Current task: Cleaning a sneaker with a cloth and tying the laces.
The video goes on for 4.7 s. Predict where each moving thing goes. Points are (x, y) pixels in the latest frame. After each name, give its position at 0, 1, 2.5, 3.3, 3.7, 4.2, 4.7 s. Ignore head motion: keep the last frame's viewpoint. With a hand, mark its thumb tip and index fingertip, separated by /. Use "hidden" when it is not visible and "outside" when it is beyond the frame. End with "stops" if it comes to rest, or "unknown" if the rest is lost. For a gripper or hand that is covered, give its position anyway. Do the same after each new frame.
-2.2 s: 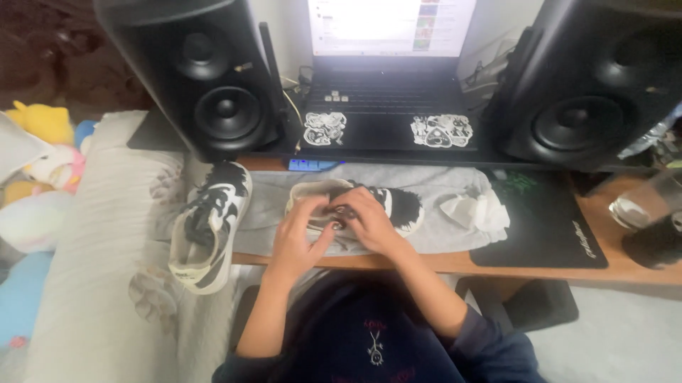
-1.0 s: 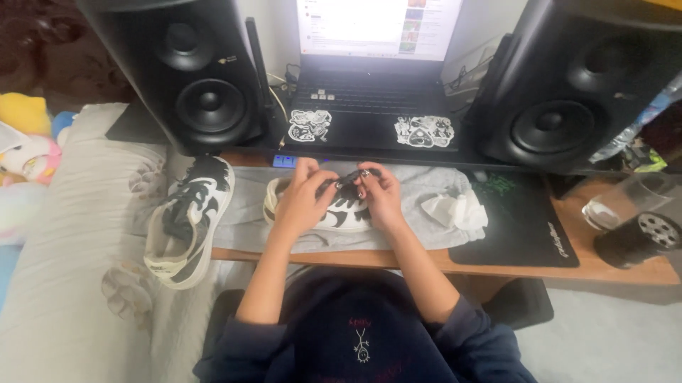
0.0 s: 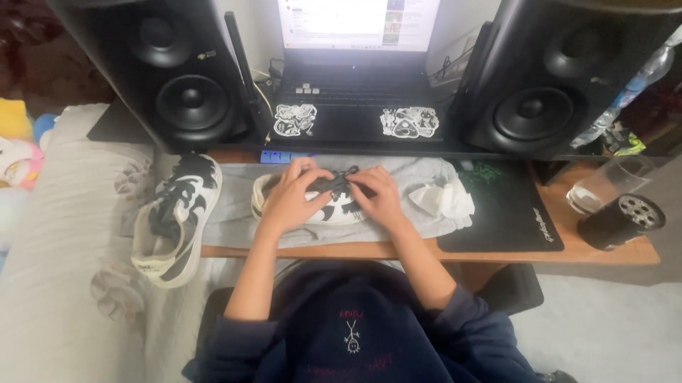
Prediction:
left hand: (331, 198)/(328, 185) (326, 193)/(325, 192) (321, 188)/(321, 188) (325, 194)/(327, 191) stops
right hand: (349, 185)/(346, 178) (357, 187)/(355, 188) (333, 190)/(333, 187) (353, 192)/(344, 200) (336, 191)/(329, 194) (341, 187)/(338, 194) (348, 186)/(347, 194)

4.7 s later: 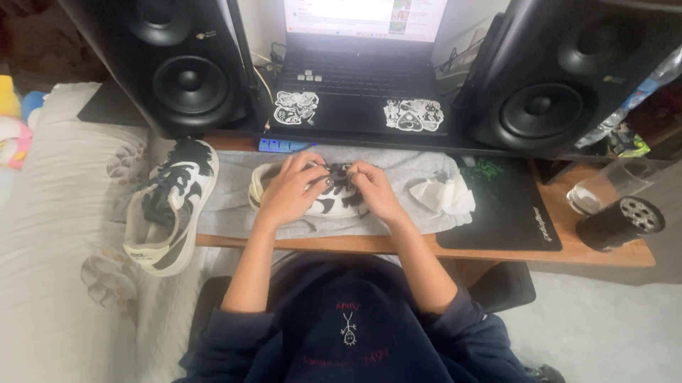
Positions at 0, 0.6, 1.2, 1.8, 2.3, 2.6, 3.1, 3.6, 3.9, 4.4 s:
dark shoelace: (340, 173) (349, 171) (357, 171) (351, 169) (330, 173) (333, 175) (341, 170) (371, 167) (379, 172) (394, 183)
right hand: (349, 177)/(347, 185) (364, 171)/(360, 178) (380, 167)/(380, 175) (370, 159)/(371, 149) (324, 183)/(328, 173) (333, 193)/(334, 182) (354, 166)/(352, 169) (401, 167)/(407, 158) (420, 171)/(414, 160) (330, 185)/(326, 170)

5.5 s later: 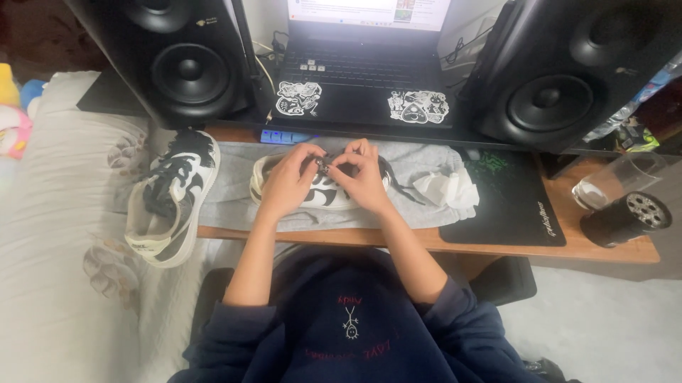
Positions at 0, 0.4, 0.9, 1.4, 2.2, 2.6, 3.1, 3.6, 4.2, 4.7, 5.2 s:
left hand: (315, 163)/(321, 158) (309, 157)/(315, 153) (325, 171)/(320, 172) (320, 169)/(318, 172) (316, 160)/(319, 155) (323, 168)/(327, 161) (301, 154)/(309, 154) (300, 156)/(312, 144) (304, 157)/(303, 163) (289, 148)/(292, 153) (315, 164)/(306, 141)
right hand: (325, 168)/(331, 169) (330, 173)/(338, 172) (334, 166)/(335, 166) (339, 176)/(340, 171) (338, 162)/(340, 159) (334, 172)/(335, 163) (346, 165)/(345, 167) (339, 167)/(339, 170) (338, 165)/(339, 174) (349, 160)/(345, 164) (337, 174)/(336, 161)

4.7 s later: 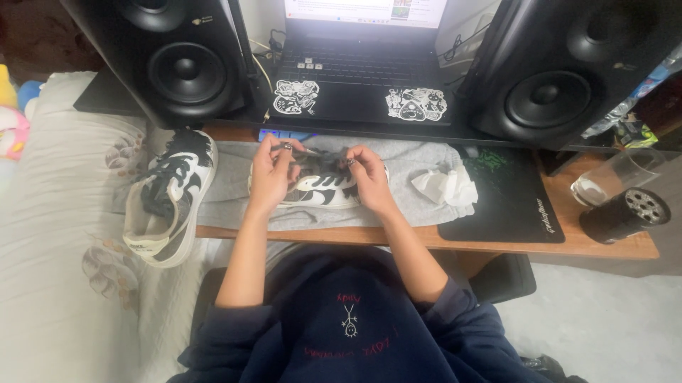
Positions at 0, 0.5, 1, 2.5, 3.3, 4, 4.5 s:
dark shoelace: (320, 161) (324, 161) (334, 165) (300, 154) (318, 163) (322, 168) (322, 168)
left hand: (287, 146)/(291, 151) (313, 162)/(304, 139) (321, 165)/(316, 168) (281, 143)/(287, 144) (312, 173)/(322, 168) (311, 174)/(312, 182) (311, 173)/(311, 181)
right hand: (348, 158)/(344, 163) (336, 172)/(334, 159) (360, 151)/(350, 133) (309, 177)/(304, 160) (320, 178)/(320, 176) (327, 175)/(326, 171) (324, 179)/(324, 178)

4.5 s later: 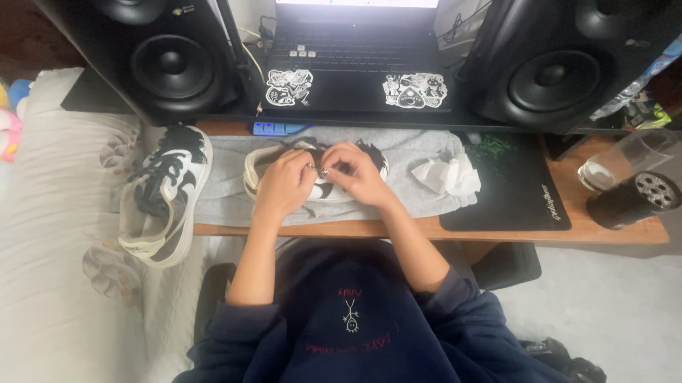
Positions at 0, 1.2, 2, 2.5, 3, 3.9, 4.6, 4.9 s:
right hand: (321, 173)/(321, 173) (318, 177)/(319, 174) (318, 177)/(320, 172) (320, 177)/(321, 169) (328, 167)/(327, 167) (324, 172)/(323, 170) (320, 175)/(320, 171) (334, 161)/(332, 160)

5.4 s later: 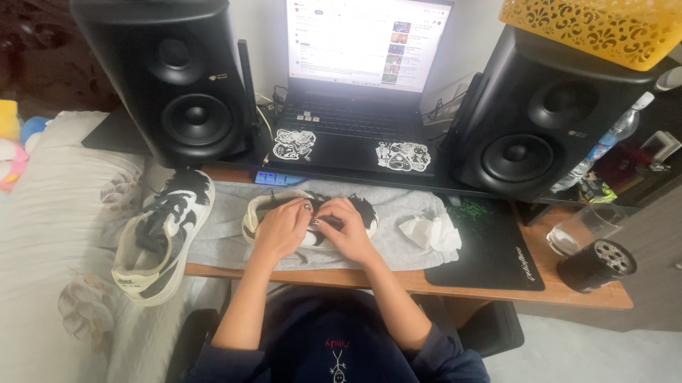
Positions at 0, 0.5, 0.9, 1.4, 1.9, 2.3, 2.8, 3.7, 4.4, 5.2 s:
dark shoelace: (319, 215) (323, 215) (321, 219) (322, 212) (326, 215) (333, 220) (333, 219) (328, 233) (329, 233) (354, 232)
left hand: (306, 204)/(309, 221) (306, 204)/(310, 221) (306, 203)/(310, 220) (306, 204)/(308, 224) (307, 204)/(306, 225) (307, 203)/(306, 225) (307, 204)/(307, 225) (305, 212)/(300, 212) (306, 212)/(301, 220) (303, 209)/(300, 209)
right hand: (314, 221)/(314, 220) (319, 218)/(321, 217) (309, 228)/(310, 218) (323, 219)/(322, 215) (319, 219)/(317, 216) (309, 230)/(311, 220) (314, 225)/(315, 222) (310, 235)/(317, 231) (311, 238)/(318, 234) (383, 194)/(392, 181)

